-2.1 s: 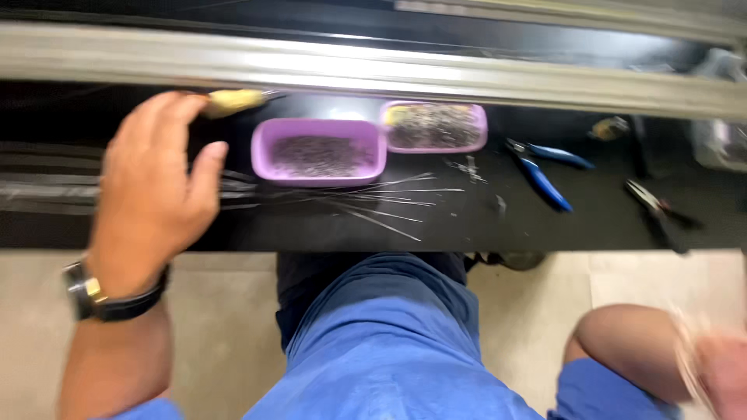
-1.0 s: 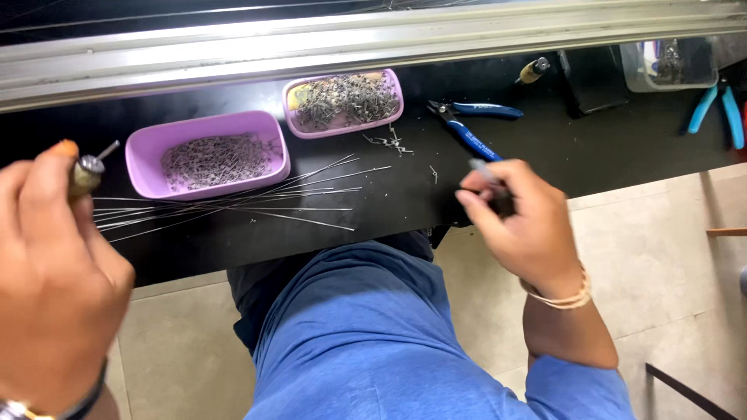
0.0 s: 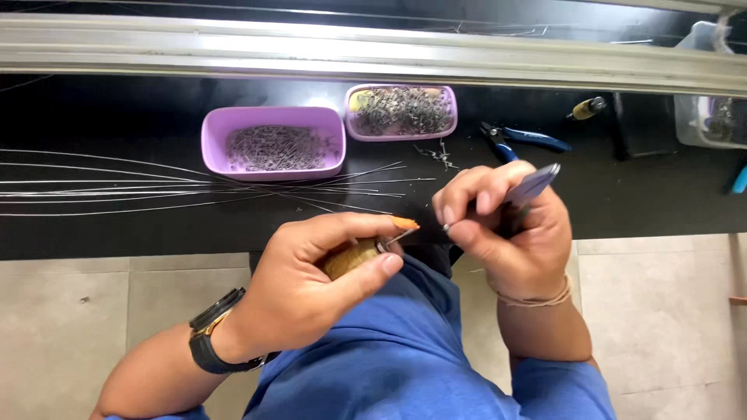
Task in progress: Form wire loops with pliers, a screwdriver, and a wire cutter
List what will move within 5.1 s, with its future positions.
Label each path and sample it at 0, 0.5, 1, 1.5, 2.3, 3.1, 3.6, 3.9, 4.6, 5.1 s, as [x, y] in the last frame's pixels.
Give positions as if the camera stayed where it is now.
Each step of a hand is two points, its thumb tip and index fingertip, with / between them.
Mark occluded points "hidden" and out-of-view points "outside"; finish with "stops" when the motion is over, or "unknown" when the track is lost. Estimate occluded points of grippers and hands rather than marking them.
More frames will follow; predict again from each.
screwdriver with yellowish wooden handle: [360, 254] [384, 249] [342, 216] [324, 207] [317, 205] [320, 186] [316, 193] [321, 194] [269, 235] [277, 210]
black-handled flat-nose pliers: [517, 201] [513, 227] [451, 201] [415, 216] [421, 225] [409, 216] [428, 215] [415, 224] [442, 238] [397, 284]
small coiled wire piece: [446, 228] [438, 224] [392, 190] [385, 181] [380, 185] [370, 156] [368, 170] [379, 174] [324, 241] [308, 314]
left hand: [394, 262]/[405, 225] [424, 264]/[430, 221] [375, 228]/[392, 190] [357, 212]/[372, 173] [356, 213]/[366, 183] [344, 195]/[354, 169] [352, 198]/[364, 167] [362, 197]/[374, 172] [333, 246]/[322, 219] [300, 326]/[298, 296]
right hand: [455, 222]/[490, 207] [448, 224]/[480, 222] [471, 233]/[435, 166] [414, 245]/[421, 184] [433, 252]/[414, 191] [403, 240]/[407, 181] [434, 253]/[411, 181] [421, 252]/[407, 189] [446, 268]/[426, 222] [410, 256]/[359, 289]

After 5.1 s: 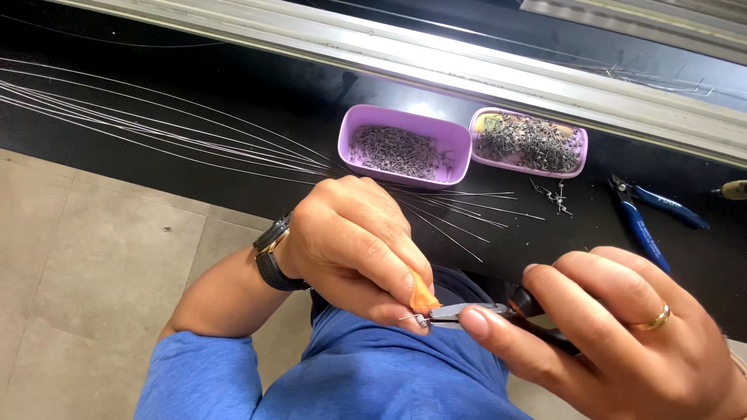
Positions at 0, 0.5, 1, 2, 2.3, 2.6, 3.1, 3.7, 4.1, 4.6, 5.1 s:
screwdriver with yellowish wooden handle: [415, 213] [423, 193] [430, 190] [498, 214] [501, 212] [498, 209] [499, 208] [452, 198] [516, 215] [520, 217] [522, 218]
black-handled flat-nose pliers: [502, 315] [543, 240] [517, 237] [618, 261] [595, 253] [581, 249] [568, 246] [613, 255] [597, 258] stops
blue-handled wire cutter: [647, 210] [647, 210] [647, 210] [574, 237] [564, 226] [558, 221] [551, 220] [587, 239] [585, 233] stops
small coiled wire piece: [420, 318] [470, 186] [487, 186] [536, 179] [534, 176] [532, 173] [531, 173] [479, 163] [550, 181] [556, 182] [559, 184]
left hand: [421, 330]/[423, 300] [466, 209]/[471, 189] [478, 201]/[487, 184] [535, 220]/[531, 181] [532, 217]/[528, 179] [530, 212]/[526, 175] [528, 208]/[525, 174] [474, 199]/[470, 156] [541, 224]/[541, 185] [548, 225]/[548, 187] [550, 224]/[550, 192]
right hand: [528, 293]/[472, 310] [538, 280]/[537, 215] [519, 266]/[516, 205] [583, 271]/[595, 242] [563, 253]/[583, 227] [552, 249]/[575, 222] [546, 246]/[568, 220] [598, 254]/[610, 233] [574, 263]/[594, 235] stops

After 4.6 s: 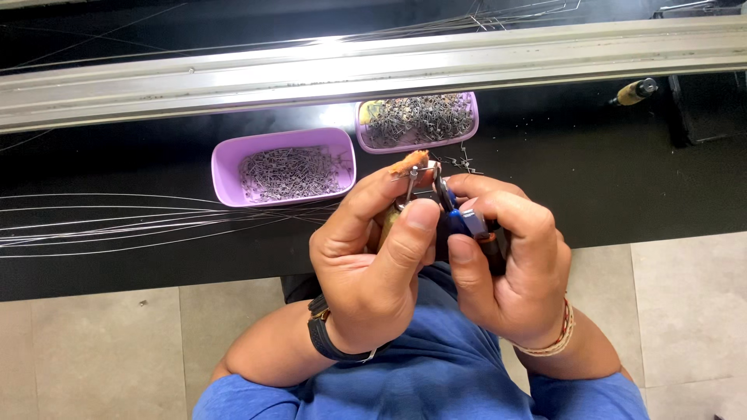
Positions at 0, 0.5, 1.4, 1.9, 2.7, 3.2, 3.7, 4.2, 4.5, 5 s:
screwdriver with yellowish wooden handle: [393, 217] [398, 217] [237, 207] [313, 255] [387, 252] [350, 225] [346, 233] [341, 242] [350, 231] [364, 212]
black-handled flat-nose pliers: [481, 232] [483, 232] [496, 190] [502, 171] [530, 203] [462, 228] [467, 249] [464, 250] [474, 239] [446, 225]
blue-handled wire cutter: [453, 216] [457, 215] [547, 154] stops
small coiled wire piece: hidden hidden hidden hidden [468, 216] [408, 188] [414, 202] [417, 211] [394, 201] [409, 173]
left hand: [424, 215]/[410, 178] [428, 213]/[415, 181] [258, 187]/[252, 151] [354, 240]/[347, 193] [431, 259]/[439, 219] [394, 230]/[399, 191] [389, 240]/[396, 207] [390, 251]/[399, 216] [381, 217]/[381, 190] [390, 221]/[393, 194]
right hand: [459, 244]/[481, 208] [460, 243]/[483, 207] [503, 188]/[493, 177] [486, 185]/[488, 165] [479, 235]/[503, 190] [456, 255]/[473, 197] [479, 273]/[452, 207] [479, 285]/[457, 210] [471, 283]/[474, 202] [446, 252]/[456, 196]

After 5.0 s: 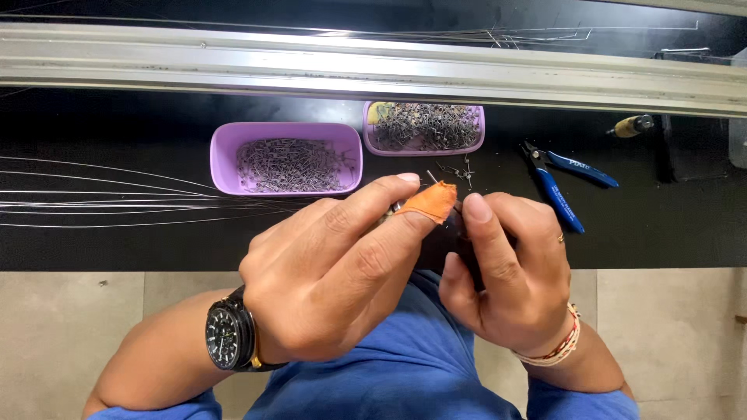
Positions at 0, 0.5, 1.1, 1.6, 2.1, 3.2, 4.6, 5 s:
screwdriver with yellowish wooden handle: [392, 212] [364, 229] hidden hidden hidden [338, 199] [410, 204] [412, 206]
black-handled flat-nose pliers: [460, 233] [485, 255] [471, 270] [482, 305] [446, 335] [472, 213] [507, 229] [504, 232]
blue-handled wire cutter: [561, 176] [561, 176] [561, 176] [561, 176] [561, 176] [561, 176] [470, 208] [473, 210]
small coiled wire piece: [434, 178] [429, 204] [438, 239] [362, 318] [362, 356] [387, 171] [436, 158] [436, 162]
left hand: [416, 224]/[425, 198] [410, 236]/[423, 209] [418, 242]/[425, 232] [380, 317]/[361, 295] [356, 370]/[359, 340] [385, 197]/[391, 175] [442, 204]/[431, 167] [441, 204]/[433, 170]
right hand: [455, 260]/[476, 206] [493, 300]/[471, 213] [490, 302]/[461, 237] [501, 328]/[477, 299] [470, 306]/[419, 330] [462, 238]/[468, 173] [476, 233]/[492, 205] [475, 234]/[493, 207]

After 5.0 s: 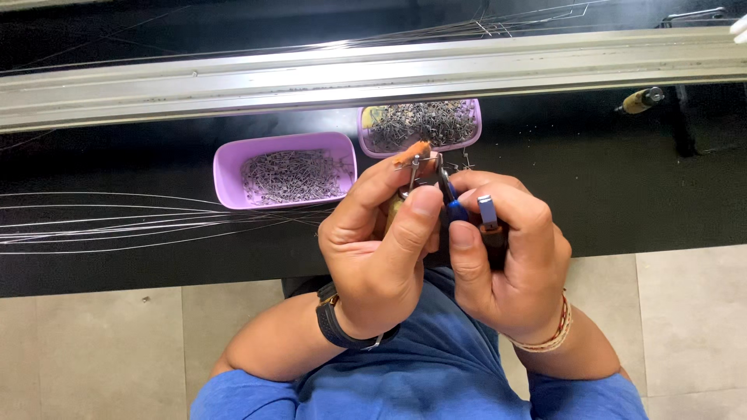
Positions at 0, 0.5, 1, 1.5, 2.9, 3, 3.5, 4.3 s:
screwdriver with yellowish wooden handle: [396, 207] [399, 208] [253, 213] [277, 220] [401, 258] [399, 260] [347, 221] [334, 239]
black-handled flat-nose pliers: [490, 225] [486, 224] [555, 163] [479, 175] [490, 288] [489, 276] [465, 221] [460, 256]
blue-handled wire cutter: [453, 205] [454, 205] [542, 165] [550, 163] stops
small coiled wire piece: hidden hidden hidden hidden [455, 239] [450, 244] [405, 188] [409, 213]
left hand: [425, 202]/[413, 170] [428, 203]/[416, 172] [283, 189]/[280, 157] [304, 199]/[298, 169] [444, 265]/[439, 226] [441, 267]/[430, 217] [391, 225]/[404, 187] [379, 247]/[385, 214]
right hand: [461, 229]/[478, 200] [458, 228]/[475, 201] [533, 169]/[553, 160] [487, 177]/[476, 167] [489, 266]/[475, 255] [483, 257]/[469, 251] [467, 266]/[461, 183] [485, 293]/[445, 216]

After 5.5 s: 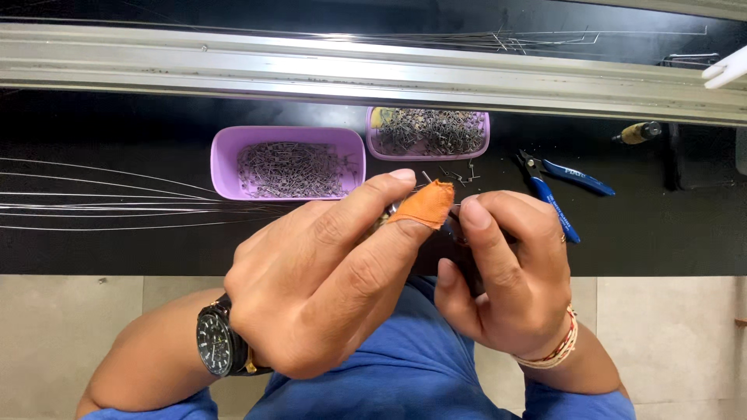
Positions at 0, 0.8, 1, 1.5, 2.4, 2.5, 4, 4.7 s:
screwdriver with yellowish wooden handle: [386, 217] [370, 239] [361, 240] [348, 249] [332, 265] [329, 268] hidden hidden
black-handled flat-nose pliers: [459, 239] [468, 265] [468, 269] [527, 278] [465, 323] [481, 286] [554, 296] [550, 259]
blue-handled wire cutter: [556, 184] [556, 184] [556, 184] [556, 184] [556, 184] [556, 184] [556, 251] [549, 230]
small coiled wire piece: [428, 178] [442, 215] [434, 222] [416, 230] [379, 343] [390, 288] [486, 248] hidden
left hand: [403, 233]/[420, 213] [420, 251]/[431, 219] [424, 248]/[426, 225] [414, 264]/[406, 229] [379, 361]/[380, 326] [400, 308]/[395, 271] [474, 246]/[474, 242] [465, 230]/[465, 229]
right hand: [450, 263]/[474, 210] [479, 308]/[469, 230] [479, 306]/[467, 235] [523, 315]/[519, 243] [491, 289]/[443, 313] [492, 292]/[483, 255] [563, 261]/[564, 260] [554, 245]/[568, 228]

